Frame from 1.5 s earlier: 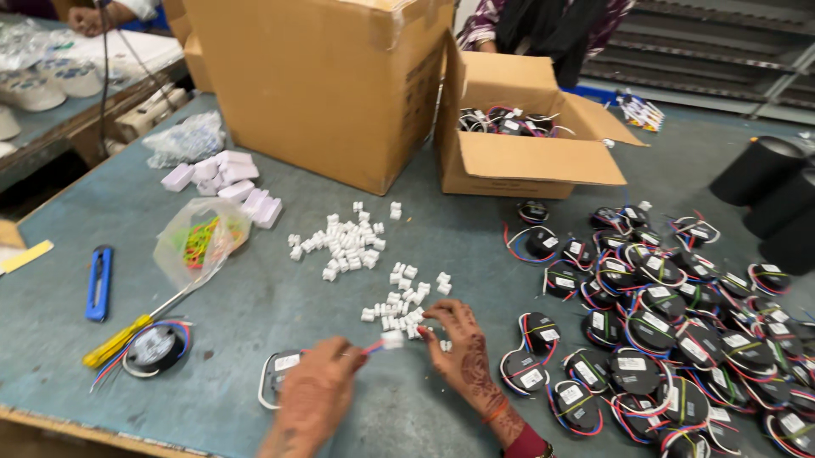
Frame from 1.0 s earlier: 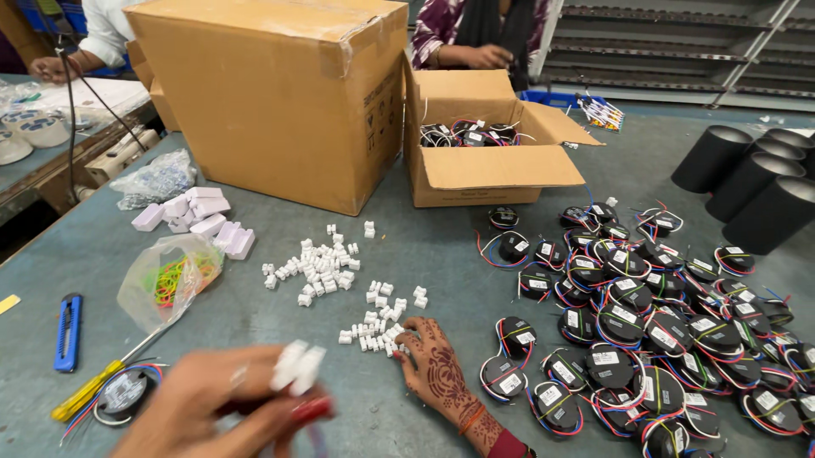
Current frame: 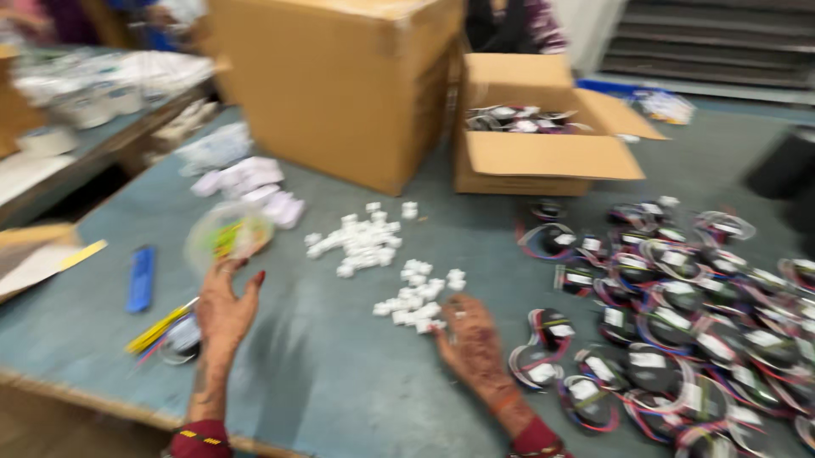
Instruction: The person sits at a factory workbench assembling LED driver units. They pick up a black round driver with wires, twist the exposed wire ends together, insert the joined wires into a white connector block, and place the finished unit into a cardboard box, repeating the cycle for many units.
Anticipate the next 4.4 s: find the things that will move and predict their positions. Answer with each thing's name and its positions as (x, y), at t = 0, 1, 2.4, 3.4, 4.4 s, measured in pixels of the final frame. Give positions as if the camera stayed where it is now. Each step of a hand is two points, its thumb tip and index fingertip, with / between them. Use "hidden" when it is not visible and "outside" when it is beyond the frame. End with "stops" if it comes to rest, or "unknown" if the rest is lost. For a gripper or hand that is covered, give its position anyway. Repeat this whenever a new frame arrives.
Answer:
black round driver with wires: (183, 337) (324, 364) (325, 375) stops
white connector block: hidden hidden (451, 329) (434, 338) (436, 338)
left hand: (268, 265)/(249, 244) (339, 384)/(319, 342) (393, 339)/(399, 334) (418, 352)/(420, 350) (419, 348)/(422, 349)
right hand: (435, 329)/(443, 309) (421, 345)/(428, 331) (449, 329)/(446, 320) (444, 338)/(431, 328) (438, 345)/(430, 332)

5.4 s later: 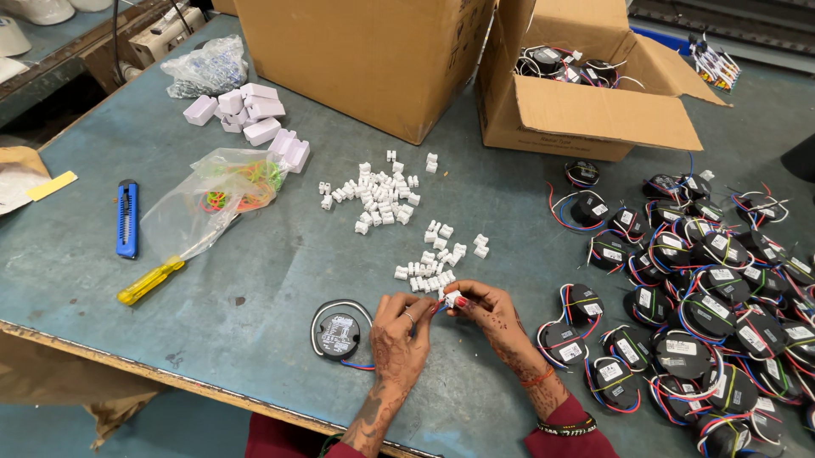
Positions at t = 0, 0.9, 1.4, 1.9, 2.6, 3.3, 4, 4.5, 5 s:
black round driver with wires: (337, 335) (337, 335) (344, 317) hidden hidden hidden hidden hidden hidden
white connector block: (452, 300) (450, 302) (369, 316) (467, 264) hidden hidden hidden hidden hidden
left hand: (432, 309)/(433, 300) (436, 312)/(436, 305) (354, 347)/(348, 332) (434, 301)/(438, 301) (400, 250)/(396, 232) (364, 378)/(363, 371) (377, 408)/(373, 407) outside outside
right hand: (458, 301)/(447, 293) (452, 306)/(444, 298) (460, 289)/(463, 277) (451, 296)/(451, 285) (446, 299)/(447, 290) (570, 367)/(580, 351) outside outside outside

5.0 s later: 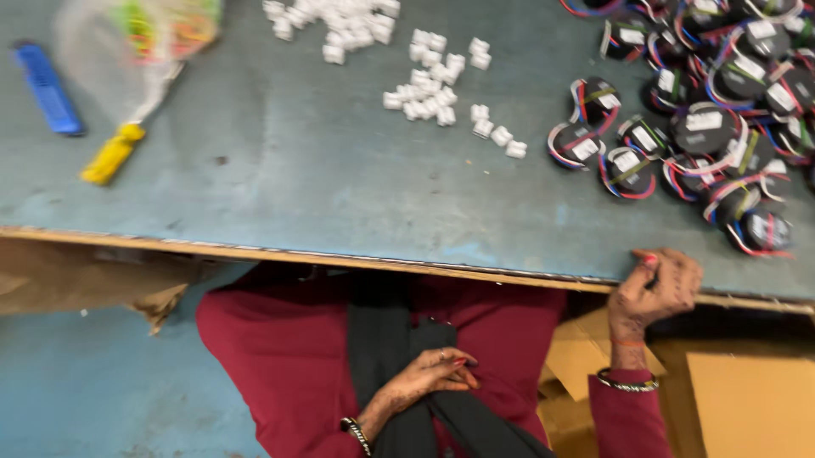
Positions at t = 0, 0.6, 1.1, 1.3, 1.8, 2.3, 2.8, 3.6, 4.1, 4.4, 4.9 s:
black round driver with wires: (628, 172) (628, 172) (628, 172) (628, 172) (628, 172) (630, 170) (440, 212) (444, 229) (443, 223) (415, 195) (313, 177)
left hand: (463, 360)/(479, 361) (417, 313)/(426, 312) (434, 326)/(438, 323) (423, 323)/(429, 324) (450, 327)/(449, 317) (429, 266)/(427, 229) (429, 212)/(443, 186) (437, 216)/(447, 224) (446, 199)/(456, 200) (411, 172)/(435, 182) (313, 183)/(308, 173)
right hand: (647, 258)/(637, 251) (700, 220)/(689, 203) unknown

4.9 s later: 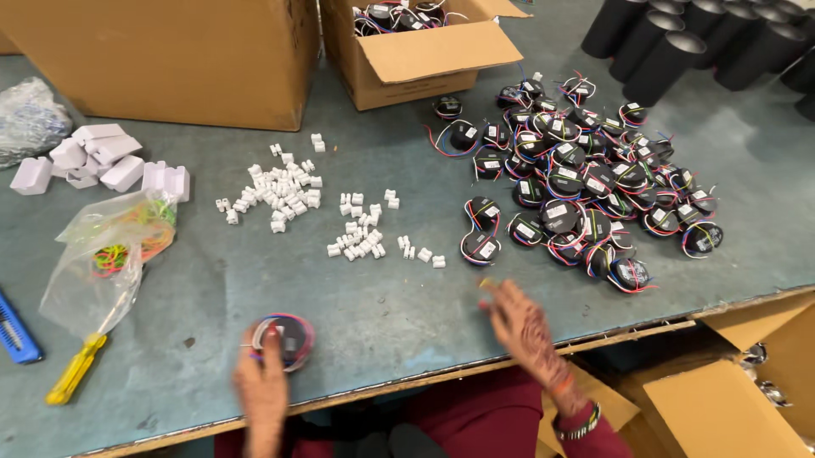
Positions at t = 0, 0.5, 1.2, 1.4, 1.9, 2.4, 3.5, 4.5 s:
black round driver with wires: (283, 341) (190, 352) (152, 328) stops
black round driver with wires: (480, 248) (477, 264) (443, 292) (442, 292) (407, 338) (407, 339) (252, 319) (245, 319)
black round driver with wires: (483, 212) (483, 212) (483, 212) (483, 212) (483, 212) (483, 212) (483, 212) (419, 283)
left hand: (273, 332)/(267, 324) (234, 353)/(157, 348) (324, 330)/(310, 303) (405, 326)/(390, 286) (430, 348)/(415, 302) (401, 314)/(398, 304) (287, 322)/(285, 302) (382, 329)/(359, 286)
right hand: (487, 306)/(481, 283) (462, 281)/(491, 253) (456, 297)/(456, 286) (455, 289)/(459, 288) (433, 306)/(424, 310) (489, 271)/(487, 297) (526, 251)/(520, 247) (426, 291)/(422, 276)

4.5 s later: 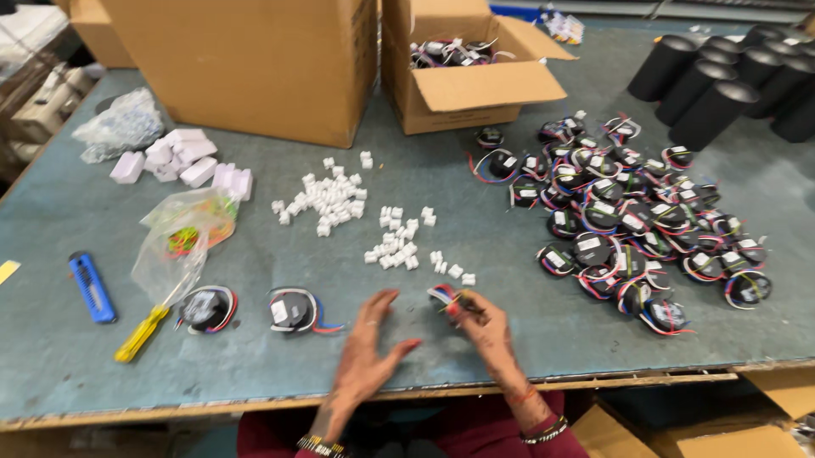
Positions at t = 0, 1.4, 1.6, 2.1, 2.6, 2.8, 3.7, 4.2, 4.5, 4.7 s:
black round driver with wires: (447, 302) (400, 342) (370, 316) (322, 309) (272, 266) stops
black round driver with wires: (556, 260) (556, 260) (556, 260) (549, 261) (444, 336) (416, 336) (406, 337) (344, 310) (289, 294) (291, 294)
black round driver with wires: (593, 248) (593, 248) (593, 248) (593, 248) (593, 248) (593, 248) (593, 248) (593, 248) (576, 263) (551, 269)
left hand: (407, 341)/(390, 297) (388, 345)/(390, 304) (368, 333)/(353, 304) (334, 328)/(310, 293) (389, 348)/(379, 322) (402, 335)/(401, 319) (404, 336)/(401, 315) (345, 320)/(317, 294) (298, 303)/(267, 288) (334, 315)/(324, 297)
right hand: (453, 310)/(451, 296) (486, 284)/(482, 288) (554, 269)/(558, 264) (527, 268)/(553, 246) (426, 348)/(445, 310) (420, 354)/(425, 320) (437, 345)/(438, 330) (502, 308)/(502, 295) (558, 268)/(590, 253) (543, 273)/(562, 260)

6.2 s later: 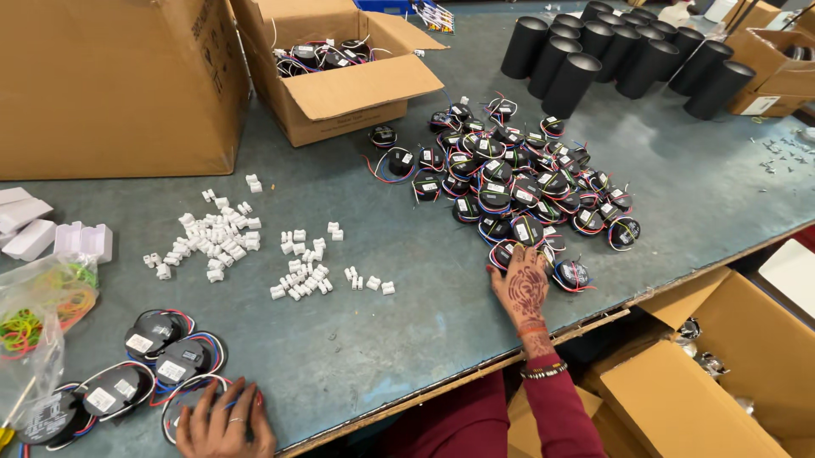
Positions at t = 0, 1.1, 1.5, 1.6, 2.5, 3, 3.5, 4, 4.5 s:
black round driver with wires: (507, 256) (350, 354) (366, 363) (368, 365) (76, 357) (45, 347) stops
black round driver with wires: (535, 266) (535, 266) (535, 266) (535, 266) (535, 266) (474, 295) (352, 354) (352, 351) (363, 359)
left hand: (257, 394)/(251, 382) (355, 355)/(341, 332) (367, 361)/(348, 332) (373, 362)/(362, 338) (150, 384)/(77, 382) (333, 368)/(324, 346) (336, 347)/(347, 329) (339, 344)/(353, 327) (352, 347)/(372, 330)
right hand: (487, 264)/(516, 246) (378, 363)/(373, 350) (406, 336)/(392, 345) (414, 325)/(398, 335) (558, 278)/(572, 266) (454, 309)/(485, 285) (382, 363)/(376, 340) (384, 361)/(381, 348) (405, 353)/(402, 362)

